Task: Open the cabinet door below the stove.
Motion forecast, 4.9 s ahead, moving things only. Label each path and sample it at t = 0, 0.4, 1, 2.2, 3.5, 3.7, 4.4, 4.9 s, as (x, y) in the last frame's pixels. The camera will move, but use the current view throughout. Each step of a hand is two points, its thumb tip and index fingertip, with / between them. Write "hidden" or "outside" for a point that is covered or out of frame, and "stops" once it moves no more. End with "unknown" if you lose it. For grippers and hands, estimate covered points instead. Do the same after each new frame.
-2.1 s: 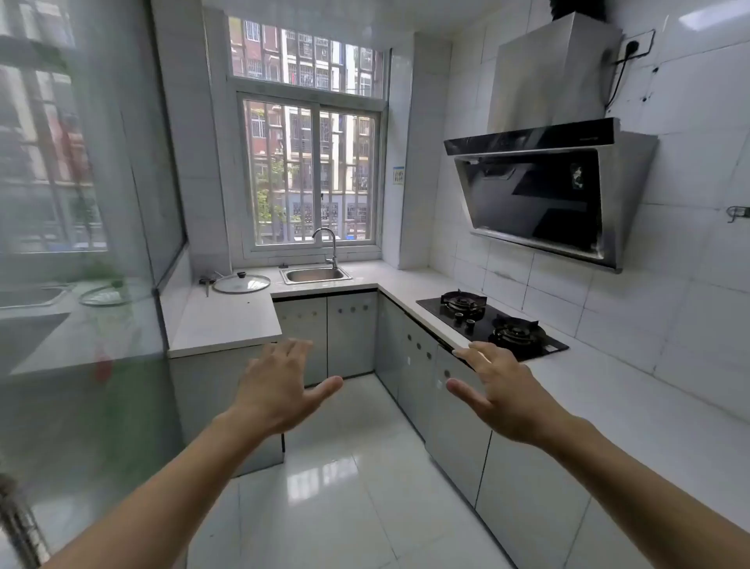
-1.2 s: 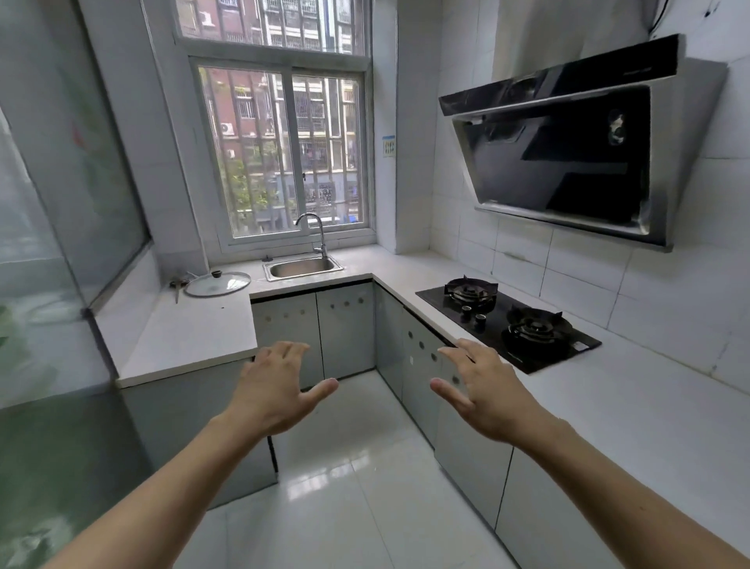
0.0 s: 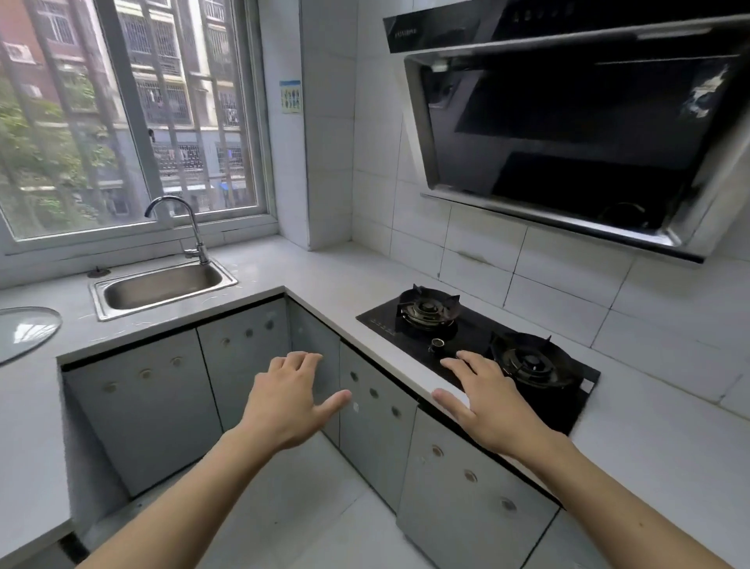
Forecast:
grey cabinet door (right-hinged): (469, 504) (469, 504) (469, 504) (469, 504) (493, 556) (492, 553) outside outside
left hand: (349, 389)/(321, 351) (386, 305)/(369, 284) (399, 298)/(398, 285) (426, 366)/(429, 359) (405, 388)/(417, 376) (402, 388)/(414, 378) (404, 441)/(426, 425) (419, 466)/(445, 451)
right hand: (436, 387)/(444, 355) (438, 313)/(448, 297) (433, 305)/(454, 299) (471, 390)/(459, 396) (451, 428)/(439, 423) (448, 436)/(433, 432) (411, 481)/(421, 483) outside/(471, 559)

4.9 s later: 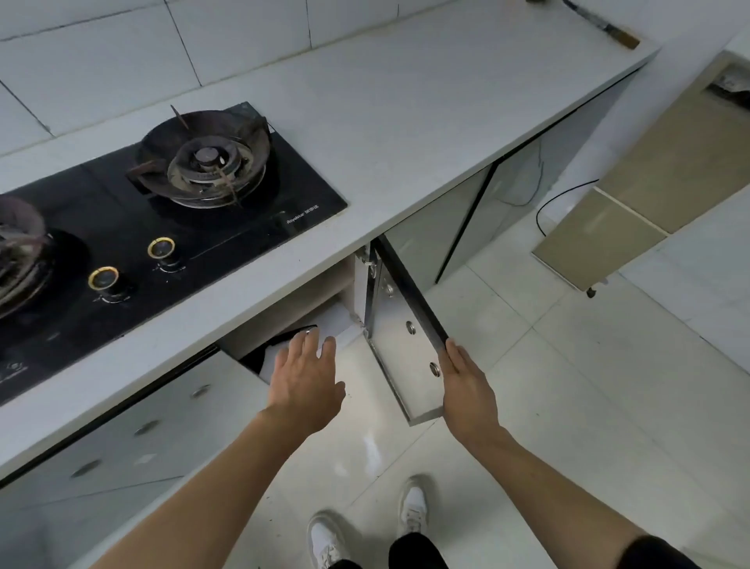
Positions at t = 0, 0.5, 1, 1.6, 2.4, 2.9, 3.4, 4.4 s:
grey cabinet door (right-hinged): (405, 340) (425, 328) (422, 328) (400, 330) stops
grey cabinet door (left-hinged): (158, 443) (158, 443) (158, 443) (158, 443) (158, 443) (158, 443) (162, 444) (132, 493)
left hand: (345, 378)/(330, 335) (373, 355)/(355, 316) (375, 341)/(353, 306) (250, 314)/(217, 278) (167, 346)/(130, 357) (136, 367)/(171, 363) (133, 389)/(180, 367) (203, 496)/(188, 509)
right hand: (449, 390)/(444, 342) (461, 353)/(485, 307) (464, 343)/(476, 312) (336, 277)/(338, 241) (219, 309)/(191, 297) (246, 303)/(207, 305) (244, 310)/(208, 308) (199, 391)/(159, 379)

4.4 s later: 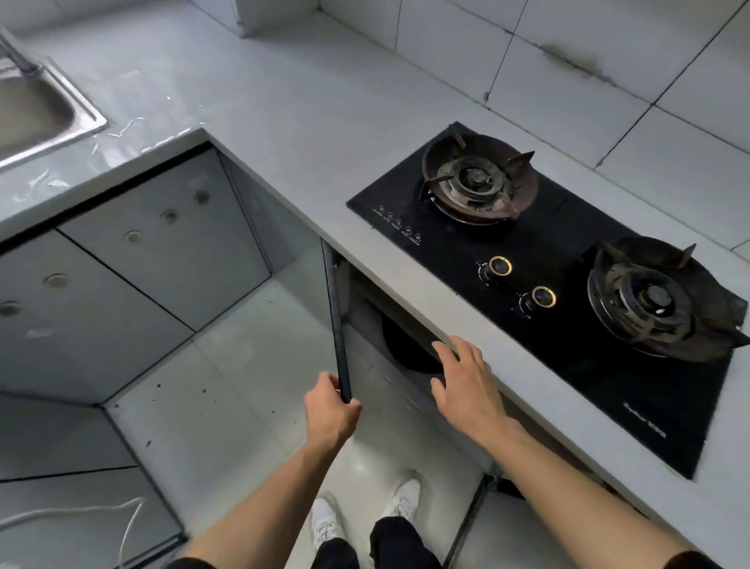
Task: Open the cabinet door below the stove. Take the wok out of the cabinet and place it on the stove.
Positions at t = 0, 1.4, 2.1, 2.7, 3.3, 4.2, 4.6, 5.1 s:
grey cabinet door (left-hinged): (335, 323) (286, 342) (280, 322) (284, 323) (260, 320) stops
left hand: (353, 401)/(343, 394) (257, 371)/(234, 346) (216, 341)/(205, 303) (223, 337)/(215, 313) (322, 393)/(321, 349) (370, 370)/(372, 332) (373, 377)/(372, 343) (382, 391)/(384, 367)
right hand: (434, 377)/(437, 342) (371, 307)/(383, 274) (348, 304)/(369, 272) (359, 354)/(390, 324) (460, 494)/(502, 458) (469, 465)/(504, 438) (446, 439)/(468, 417) (427, 422)/(441, 408)

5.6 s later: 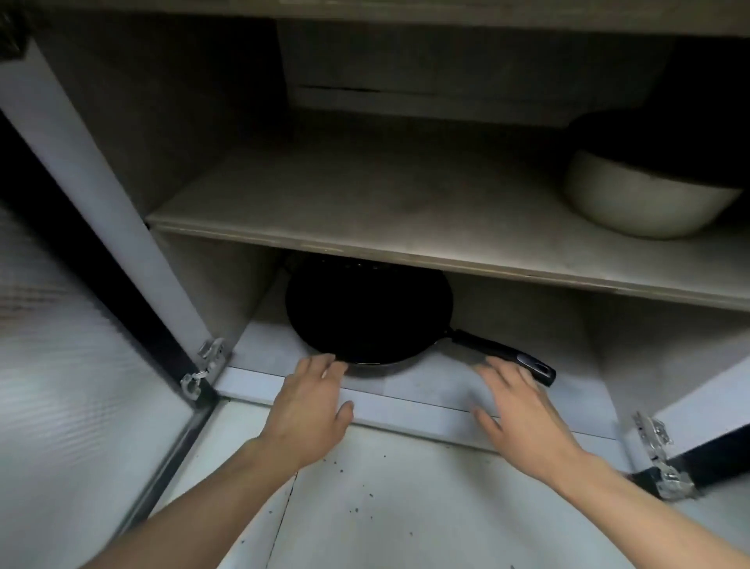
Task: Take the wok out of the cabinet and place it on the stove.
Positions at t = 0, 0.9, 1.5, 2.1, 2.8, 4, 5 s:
black wok with long handle: (369, 307) (367, 307) (368, 328) (368, 368) (370, 373) hidden hidden
left hand: (351, 395)/(345, 358) (343, 378)/(347, 366) (338, 397)/(339, 396) (337, 446)/(336, 443) (321, 439)/(324, 441) unknown
right hand: (475, 405)/(473, 363) (485, 375)/(478, 337) (523, 410)/(483, 365) (516, 447)/(492, 413) (539, 451)/(487, 407) unknown

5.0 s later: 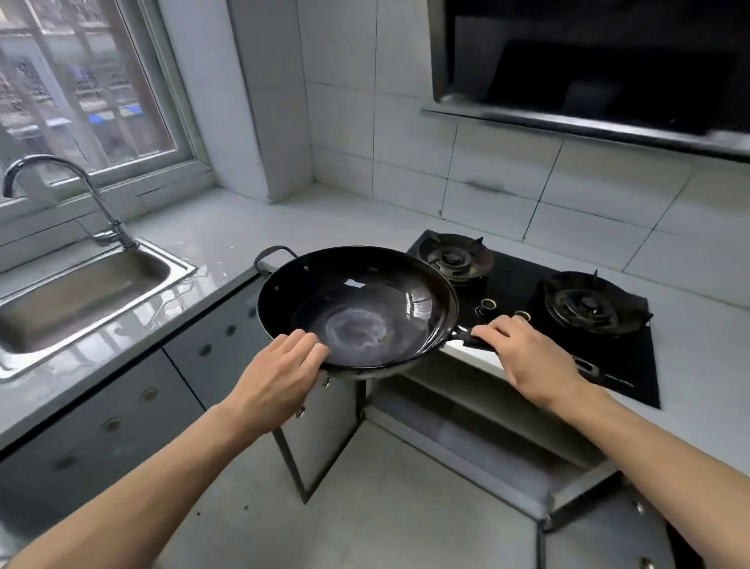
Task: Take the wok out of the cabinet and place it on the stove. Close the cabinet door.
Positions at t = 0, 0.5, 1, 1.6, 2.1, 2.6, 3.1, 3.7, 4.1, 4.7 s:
grey cabinet door (left-hinged): (319, 428) (319, 428) (319, 428) (319, 428) (319, 428) (319, 428) (319, 428) (319, 428) (319, 428) (335, 413)
black wok with long handle: (357, 311) (346, 261) (345, 242) stops
left hand: (320, 365)/(316, 362) (318, 287)/(313, 288) (329, 250)/(324, 252) (320, 243)/(316, 243) (320, 238)/(316, 243) (312, 264)/(315, 260) (320, 276)/(320, 264) (315, 345)/(308, 337) (306, 362)/(296, 357) (321, 371)/(316, 376)
right hand: (511, 355)/(473, 329) (464, 287)/(437, 264) (443, 258)/(420, 241) (419, 251)/(400, 236) (414, 252)/(398, 237) (409, 264)/(396, 250) (410, 264)/(405, 248) (408, 314)/(405, 298) (399, 349)/(400, 328) (427, 375)/(431, 358)

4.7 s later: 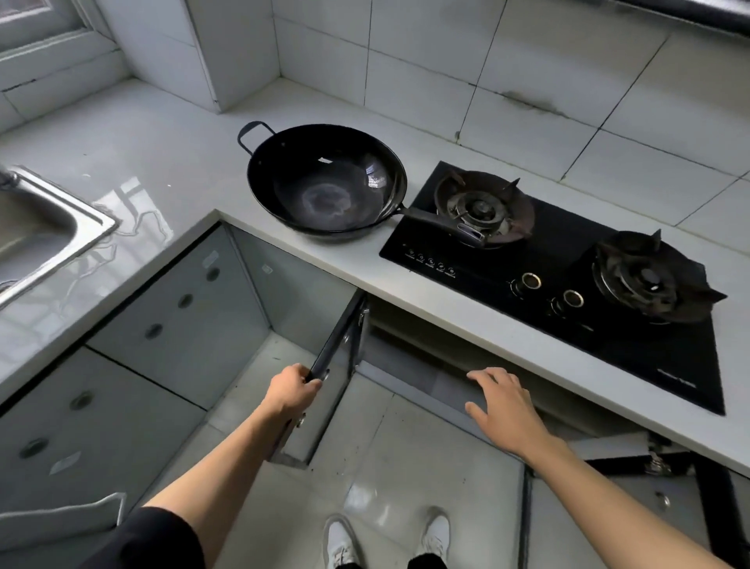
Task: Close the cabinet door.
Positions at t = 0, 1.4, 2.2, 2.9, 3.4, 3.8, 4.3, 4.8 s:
grey cabinet door (right-hinged): (633, 516) (633, 516) (633, 516) (633, 516) (633, 516) (633, 516) (638, 566) (634, 563)
grey cabinet door (left-hinged): (326, 385) (410, 361) (409, 355) (396, 353) stops
left hand: (317, 383)/(310, 387) (447, 332)/(455, 354) (464, 320)/(457, 346) (571, 384)/(552, 347) (697, 462)/(682, 412) outside outside/(742, 485) (710, 546)/(691, 482)
right hand: (466, 400)/(469, 371) (559, 398)/(573, 366) (562, 403)/(574, 366) (655, 457)/(688, 421) outside outside outside outside

